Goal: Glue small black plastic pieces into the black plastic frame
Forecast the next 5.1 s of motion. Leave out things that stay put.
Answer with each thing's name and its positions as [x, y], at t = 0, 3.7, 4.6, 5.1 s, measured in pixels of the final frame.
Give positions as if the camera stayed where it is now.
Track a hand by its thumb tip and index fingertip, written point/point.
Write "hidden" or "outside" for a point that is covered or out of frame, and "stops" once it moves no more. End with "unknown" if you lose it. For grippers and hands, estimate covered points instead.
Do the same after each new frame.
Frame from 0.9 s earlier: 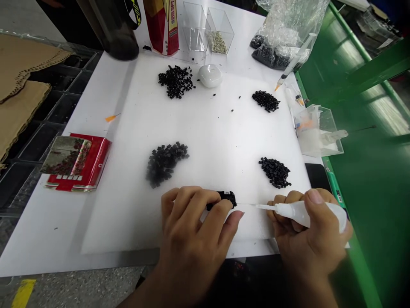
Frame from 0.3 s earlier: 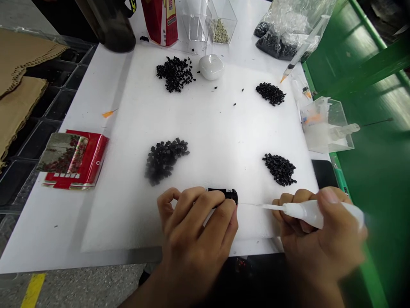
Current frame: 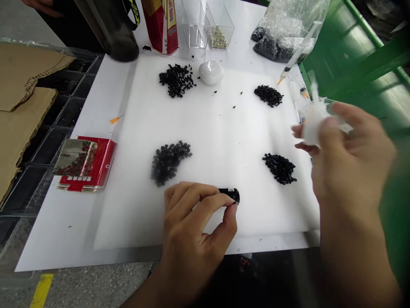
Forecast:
white glue bottle with needle tip: [315, 120] [279, 130] stops
right hand: [309, 123]/[318, 108] [218, 150]/[226, 145] unknown

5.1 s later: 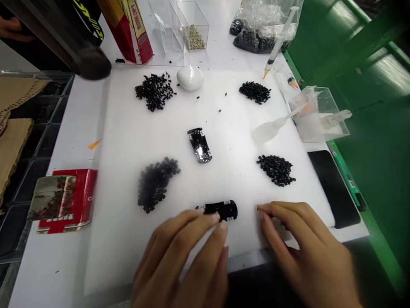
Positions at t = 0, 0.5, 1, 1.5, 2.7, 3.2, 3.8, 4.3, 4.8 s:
small black plastic piece: [258, 208] [258, 209] [236, 211] [231, 211] [232, 212] hidden hidden hidden hidden
right hand: [269, 221]/[264, 213] [268, 215]/[264, 213] [243, 217]/[239, 213] [237, 214]/[232, 212] [235, 219]/[234, 213] [240, 232]/[232, 210] [236, 224]/[233, 214] [288, 200]/[278, 190] [269, 169]/[259, 176]

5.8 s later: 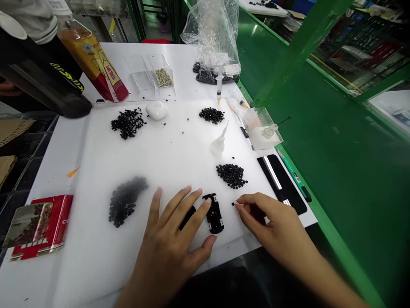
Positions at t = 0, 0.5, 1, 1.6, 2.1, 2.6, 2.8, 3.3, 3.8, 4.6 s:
small black plastic piece: [233, 204] [233, 204] [229, 205] [212, 230] hidden hidden hidden hidden hidden hidden
small black plastic piece: hidden hidden hidden hidden hidden hidden hidden [229, 186] [236, 197] [234, 210]
left hand: [211, 227]/[212, 203] [213, 228]/[213, 212] [202, 232]/[216, 226] [192, 227]/[211, 211] [193, 229]/[211, 212] [201, 234]/[214, 218] [199, 235]/[218, 227] [198, 234]/[218, 233] stops
right hand: [239, 206]/[236, 205] [235, 208]/[231, 202] [233, 206]/[231, 210] [224, 239]/[213, 233] [226, 244]/[214, 240] [231, 246]/[217, 235] [241, 203]/[235, 197] [234, 190]/[231, 188] [239, 202]/[240, 200] [239, 212]/[236, 212]

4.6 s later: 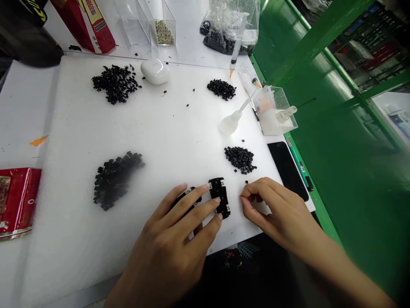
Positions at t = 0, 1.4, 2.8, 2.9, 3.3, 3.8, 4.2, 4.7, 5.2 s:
white glue bottle with needle tip: [230, 123] [230, 123] [296, 141] [305, 179] [293, 186] [287, 186] stops
small black plastic piece: [242, 196] [226, 215] hidden hidden hidden hidden hidden hidden hidden
left hand: [204, 222]/[224, 221] [208, 225]/[223, 221] [216, 206]/[229, 186] [216, 206]/[227, 189] [222, 200]/[227, 193] [223, 197]/[225, 193] [223, 197]/[225, 191] [214, 199]/[224, 204] [216, 201]/[226, 206]
right hand: [247, 198]/[244, 198] [244, 223]/[228, 216] [310, 128]/[287, 137] [318, 151]/[304, 172] [288, 165]/[287, 190] [278, 164]/[276, 182] [277, 164]/[277, 180] [276, 170]/[281, 189] [271, 167]/[272, 180]

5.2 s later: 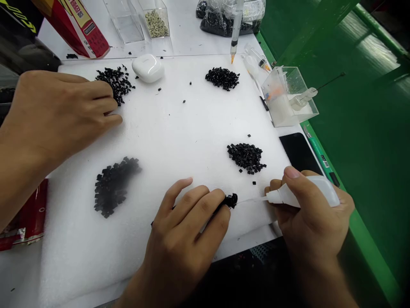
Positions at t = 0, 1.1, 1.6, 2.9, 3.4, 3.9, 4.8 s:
white glue bottle with needle tip: [302, 193] [224, 119] stops
black plastic frame: [223, 204] [211, 199] [221, 197] [217, 202] [216, 201] [218, 205] [219, 178]
thin metal rod: [330, 81] [330, 81] outside [266, 196] [270, 195] outside [353, 65]
left hand: [218, 208]/[230, 214] [213, 217]/[242, 211] [219, 211]/[231, 200] [216, 207]/[228, 209] [215, 209]/[229, 212] unknown
right hand: [284, 167]/[285, 181] [243, 120]/[252, 89] unknown

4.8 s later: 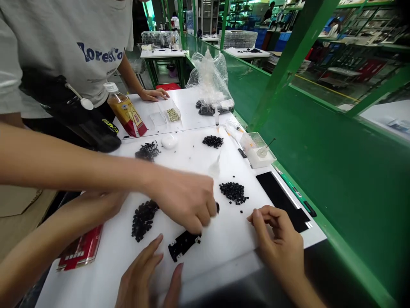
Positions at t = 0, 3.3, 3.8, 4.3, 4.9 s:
black plastic frame: [184, 244] [189, 235] stops
green craft knife: [294, 190] hidden hidden [288, 185] [276, 188]
left hand: [169, 261]/[162, 247] [193, 242]/[200, 237] [191, 242]/[199, 235] [193, 238]/[199, 231] [191, 238]/[194, 220]

